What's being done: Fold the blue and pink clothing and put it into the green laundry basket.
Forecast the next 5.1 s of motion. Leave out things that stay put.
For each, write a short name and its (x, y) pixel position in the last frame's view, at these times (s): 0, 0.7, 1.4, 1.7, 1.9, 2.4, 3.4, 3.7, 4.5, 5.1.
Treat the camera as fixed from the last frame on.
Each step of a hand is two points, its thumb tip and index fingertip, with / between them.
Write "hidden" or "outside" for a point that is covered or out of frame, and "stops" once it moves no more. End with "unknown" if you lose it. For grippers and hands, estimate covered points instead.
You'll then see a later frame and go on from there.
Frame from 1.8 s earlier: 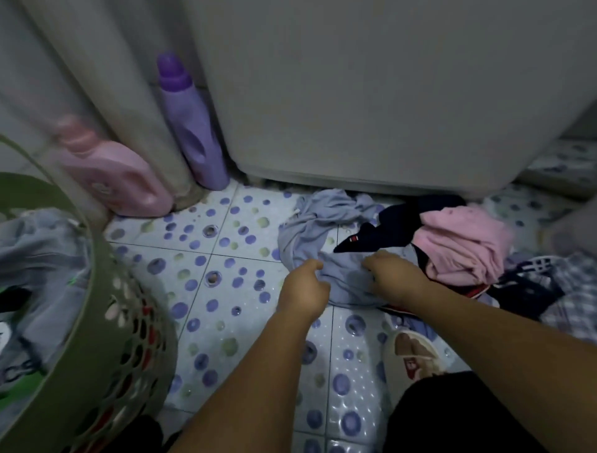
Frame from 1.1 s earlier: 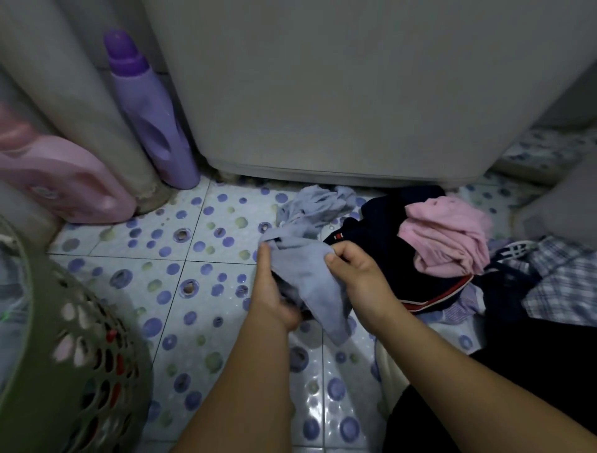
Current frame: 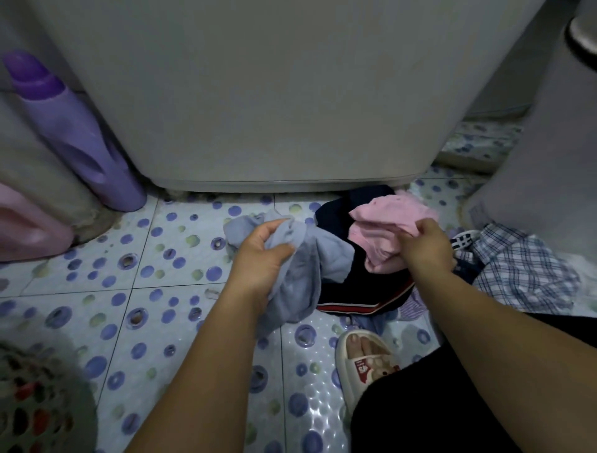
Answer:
light blue garment: (294, 266) (235, 354) outside outside outside outside outside outside outside outside
pink garment: (387, 229) (291, 292) outside hidden hidden outside outside outside hidden hidden
left hand: (295, 241)/(297, 216) (246, 208)/(246, 207) unknown
right hand: (400, 231)/(409, 228) (232, 139)/(232, 123) (55, 335)/(33, 326) unknown

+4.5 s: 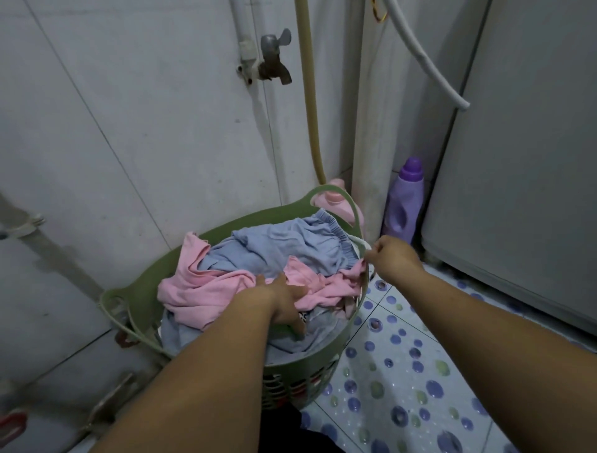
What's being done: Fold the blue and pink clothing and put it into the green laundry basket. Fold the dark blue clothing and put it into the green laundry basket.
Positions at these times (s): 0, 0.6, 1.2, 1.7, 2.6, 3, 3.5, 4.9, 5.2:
pink garment: (247, 288) (238, 282) (193, 266) stops
dark blue garment with red stripe: outside outside outside outside outside outside (486, 300) (285, 322) (268, 320)
left hand: (305, 333)/(306, 283) (286, 271)/(291, 258) (596, 376)/(591, 360) outside outside outside/(584, 280) (359, 182)/(380, 186) (256, 332)/(241, 271) (249, 341)/(231, 270)
right hand: (368, 251)/(374, 257) (356, 257)/(365, 268) outside outside outside outside (475, 268)/(482, 259) (324, 252)/(312, 245) (297, 298)/(288, 271)

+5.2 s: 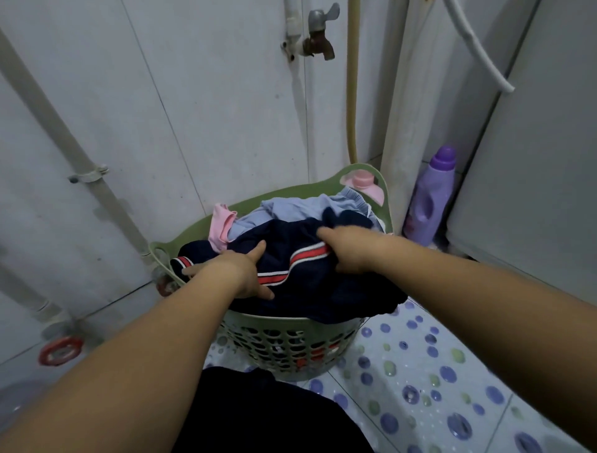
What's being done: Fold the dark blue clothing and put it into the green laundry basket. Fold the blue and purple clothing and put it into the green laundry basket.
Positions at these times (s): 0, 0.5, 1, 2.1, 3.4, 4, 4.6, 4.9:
dark blue garment with red stripe: (303, 271) (294, 265) (298, 264) hidden hidden hidden (332, 278) (332, 278)
left hand: (277, 300)/(262, 236) (278, 293)/(272, 240) (279, 304)/(276, 241) outside outside (569, 364)/(574, 349) outside outside
right hand: (325, 264)/(317, 240) (340, 264)/(325, 239) (341, 262)/(332, 247) outside outside outside outside outside

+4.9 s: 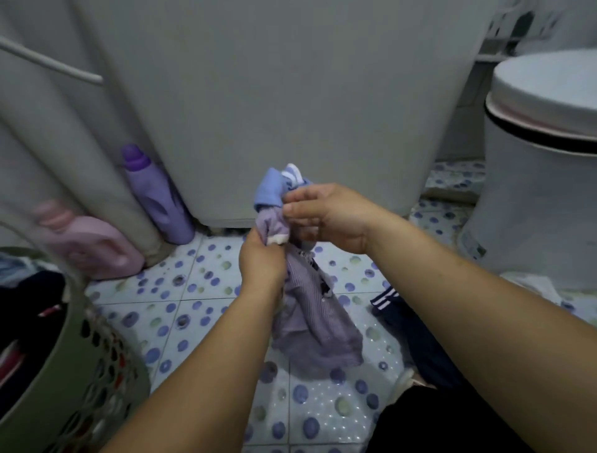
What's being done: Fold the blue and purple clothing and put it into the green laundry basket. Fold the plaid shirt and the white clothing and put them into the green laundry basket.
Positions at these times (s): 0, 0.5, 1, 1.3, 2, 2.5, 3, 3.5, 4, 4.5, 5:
blue garment with white trim: (278, 189) (167, 180) outside outside outside outside outside stops
purple striped garment: (308, 304) (196, 271) outside outside outside outside outside stops
plaid shirt: (477, 295) (477, 295) (477, 295) (477, 295) (477, 295) (477, 295) (477, 295) (477, 295) (470, 309) (471, 311) (444, 314)
navy garment with white stripes: (415, 336) (415, 336) (415, 336) (415, 336) (415, 336) (415, 336) (415, 336) (415, 336) (440, 321) (442, 322) (436, 347)
left hand: (280, 228)/(279, 218) (149, 210)/(165, 208) outside outside outside outside (2, 337)/outside (337, 270)/(321, 240) (421, 308)/(408, 285) (423, 314)/(402, 274) (430, 309)/(383, 248)
right hand: (281, 211)/(280, 204) (241, 307)/(260, 248) outside outside outside outside (82, 327)/(50, 316) (389, 266)/(378, 259) (466, 338)/(483, 324) (467, 315)/(512, 297) (401, 254)/(405, 264)

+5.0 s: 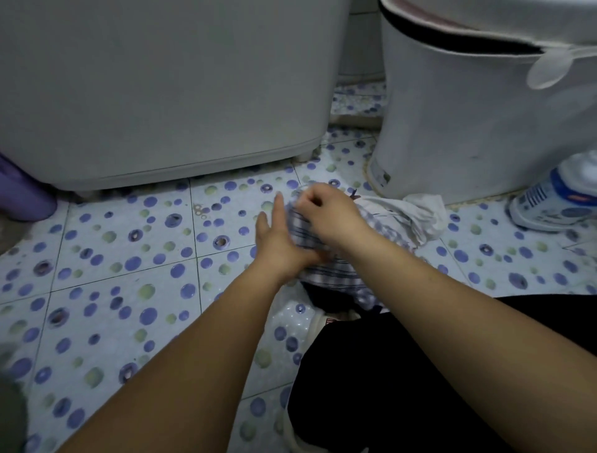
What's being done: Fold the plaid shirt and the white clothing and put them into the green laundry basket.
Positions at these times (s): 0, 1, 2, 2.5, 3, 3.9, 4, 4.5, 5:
plaid shirt: (340, 257) (233, 220) (150, 211) hidden hidden hidden hidden hidden hidden
navy garment with white stripes: (328, 297) (271, 278) (231, 288) outside outside outside outside outside outside
white shirt with cartoon print: (410, 218) (377, 219) (213, 188) hidden hidden hidden hidden hidden hidden
left hand: (331, 251)/(280, 192) (229, 194)/(201, 206) (199, 166)/(180, 178) outside unknown
right hand: (296, 196)/(300, 207) (351, 241)/(349, 224) (217, 153)/(224, 158) outside outside unknown

